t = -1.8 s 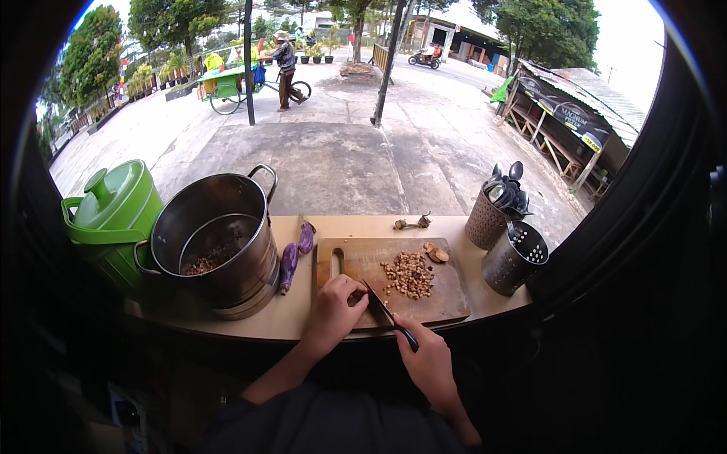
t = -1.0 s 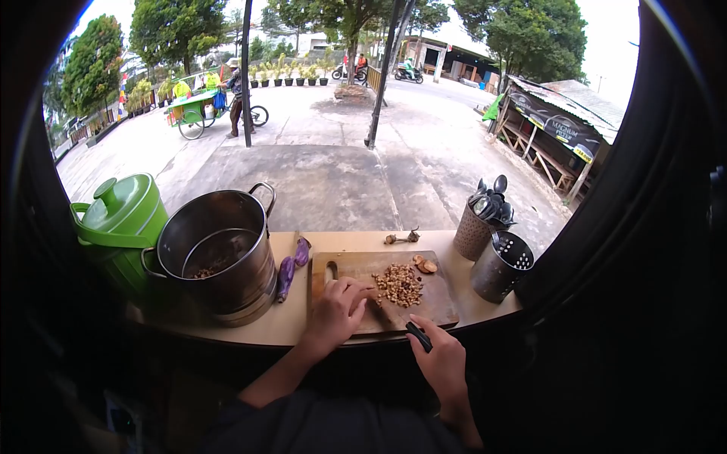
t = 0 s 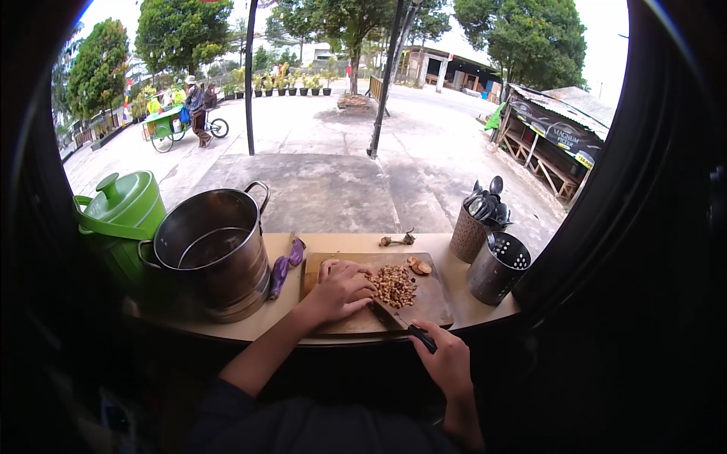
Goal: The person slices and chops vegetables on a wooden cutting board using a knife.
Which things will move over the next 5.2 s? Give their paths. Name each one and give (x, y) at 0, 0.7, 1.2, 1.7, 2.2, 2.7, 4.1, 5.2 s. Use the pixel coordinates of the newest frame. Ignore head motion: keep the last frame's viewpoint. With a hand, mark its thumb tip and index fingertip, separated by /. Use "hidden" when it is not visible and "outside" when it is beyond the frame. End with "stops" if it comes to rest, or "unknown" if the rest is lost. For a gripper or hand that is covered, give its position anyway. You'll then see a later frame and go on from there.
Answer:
black-handled kitchen knife: (402, 323) (403, 308) (455, 306) (483, 345) (406, 335) (393, 304) (384, 329) (356, 307)
brown vegetable slice: (421, 267) (421, 267) (421, 267) (425, 267) (389, 270) hidden (353, 305) (343, 307)
left hand: (367, 303)/(371, 292) (359, 284)/(358, 282) (395, 275)/(395, 270) (426, 272)/(425, 268) (389, 263)/(393, 257) (353, 303)/(353, 295) (361, 312)/(353, 297) (349, 315)/(348, 306)
right hand: (412, 338)/(418, 320) (411, 323)/(415, 310) (462, 324)/(460, 318) (486, 362)/(485, 354) (417, 354)/(420, 340) (401, 326)/(407, 314) (389, 349)/(391, 326) (363, 333)/(363, 310)

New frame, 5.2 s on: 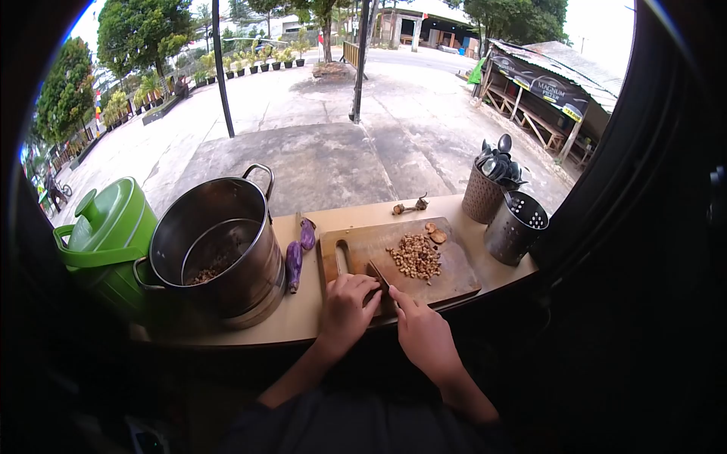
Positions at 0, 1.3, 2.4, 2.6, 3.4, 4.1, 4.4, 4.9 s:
black-handled kitchen knife: (386, 287) (401, 318) (384, 290) (386, 294) (391, 291) (397, 314) (392, 308) (378, 286)
right hand: (398, 314)/(394, 289) (411, 338)/(408, 315) (394, 308)/(390, 296) (397, 312)/(394, 299) (401, 314)/(398, 296) (401, 330)/(399, 311) (401, 328)/(398, 309) (388, 310)/(386, 293)

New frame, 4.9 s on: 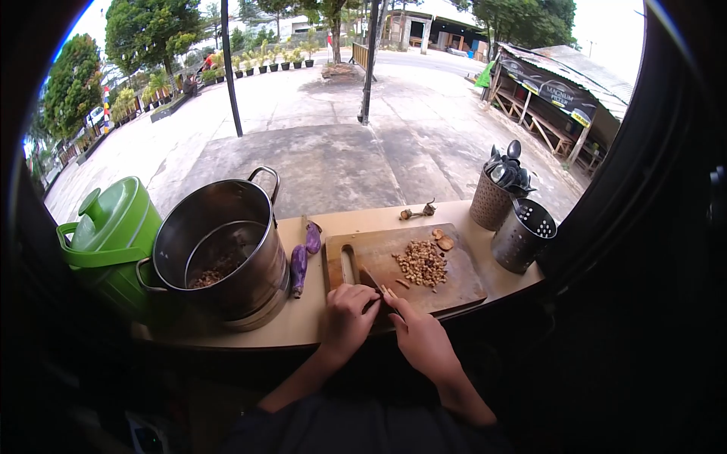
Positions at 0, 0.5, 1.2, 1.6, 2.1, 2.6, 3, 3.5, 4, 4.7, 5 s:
black-handled kitchen knife: (383, 293) (392, 297) (400, 320) (398, 317) (379, 291) (392, 310) (390, 305) (396, 299) (396, 299) (419, 314) (401, 305)
left hand: (378, 303)/(376, 297) (379, 301)/(377, 296) (373, 299)/(371, 293) (372, 299)/(370, 293) (373, 299)/(371, 294) (373, 299)/(370, 295) (373, 299)/(371, 295) (375, 299)/(372, 296) (378, 298)/(373, 295) (378, 298)/(375, 285) (378, 299)/(374, 278)
right hand: (393, 317)/(390, 300) (396, 322)/(392, 303) (403, 333)/(400, 309) (401, 331)/(397, 311) (389, 312)/(386, 295) (404, 334)/(399, 314) (404, 329)/(396, 308) (408, 318)/(399, 297) (413, 316)/(404, 297) (435, 332)/(426, 310) (417, 331)/(405, 310)

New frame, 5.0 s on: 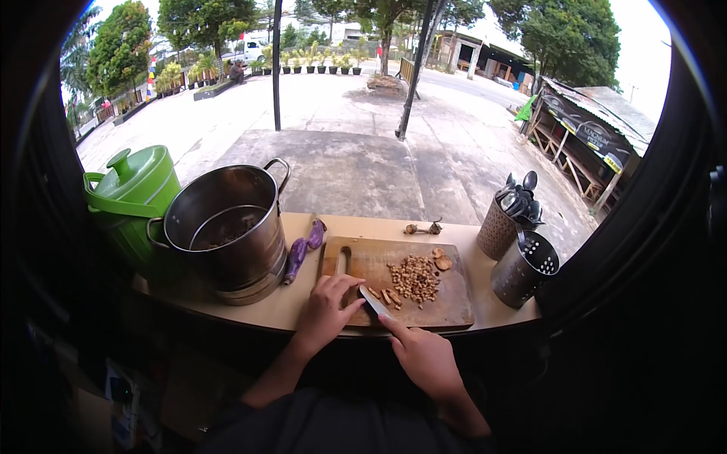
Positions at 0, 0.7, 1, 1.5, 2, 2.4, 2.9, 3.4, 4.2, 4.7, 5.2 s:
black-handled kitchen knife: (382, 312) (413, 325) (403, 329) (397, 328) (391, 325) (375, 304) (384, 321) (374, 306) (382, 319) (369, 303) (377, 308)
left hand: (362, 302)/(362, 282) (367, 304)/(361, 293) (365, 307)/(361, 295) (367, 304)/(363, 298) (363, 305)/(360, 300) (362, 305)/(358, 300) stops
right hand: (392, 341)/(385, 318) (417, 352)/(418, 325) (405, 356)/(405, 329) (403, 352)/(402, 326) (399, 347)/(394, 325) (384, 328)/(377, 306) (390, 339)/(385, 313) (383, 328)/(377, 308) (388, 339)/(381, 314) (378, 327)/(372, 305) (383, 326)/(377, 304)

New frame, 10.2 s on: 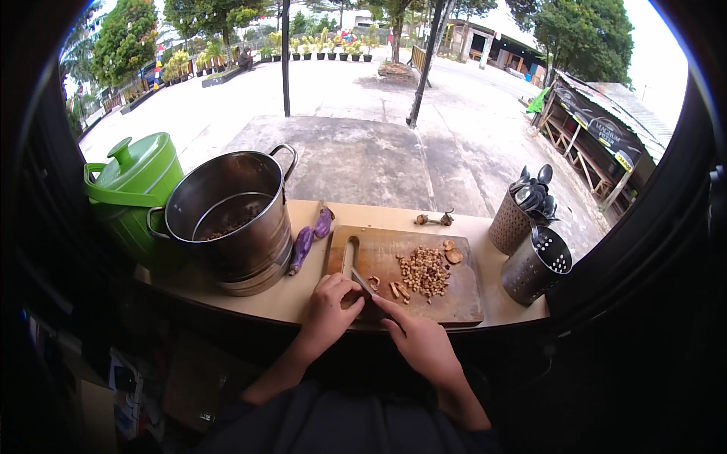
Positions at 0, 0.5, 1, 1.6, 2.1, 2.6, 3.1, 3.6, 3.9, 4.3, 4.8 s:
black-handled kitchen knife: (373, 295) (390, 303) (426, 316) (471, 325) (444, 329) (405, 303) (398, 311) (403, 315) (402, 324) (395, 317) (392, 307)
brown vegetable slice: (360, 294) (366, 290) (373, 286) (397, 288) (392, 283) (359, 286) (373, 291) (374, 291) (373, 291) (367, 291) (366, 291)
left hand: (360, 298)/(357, 291) (361, 299)/(378, 285) (362, 278)/(374, 265) (397, 296)/(401, 290) (395, 286)/(394, 278) (364, 294)/(360, 285) (380, 297)/(375, 291) (375, 298)/(371, 287) stops
right hand: (385, 325)/(377, 298) (392, 320)/(407, 307) (418, 329)/(437, 309) (463, 350)/(475, 340) (443, 354)/(451, 339) (412, 321)/(417, 307) (401, 334)/(402, 307) (408, 342)/(408, 314) (408, 349)/(407, 323) (400, 340)/(399, 316) (400, 332)/(397, 307)

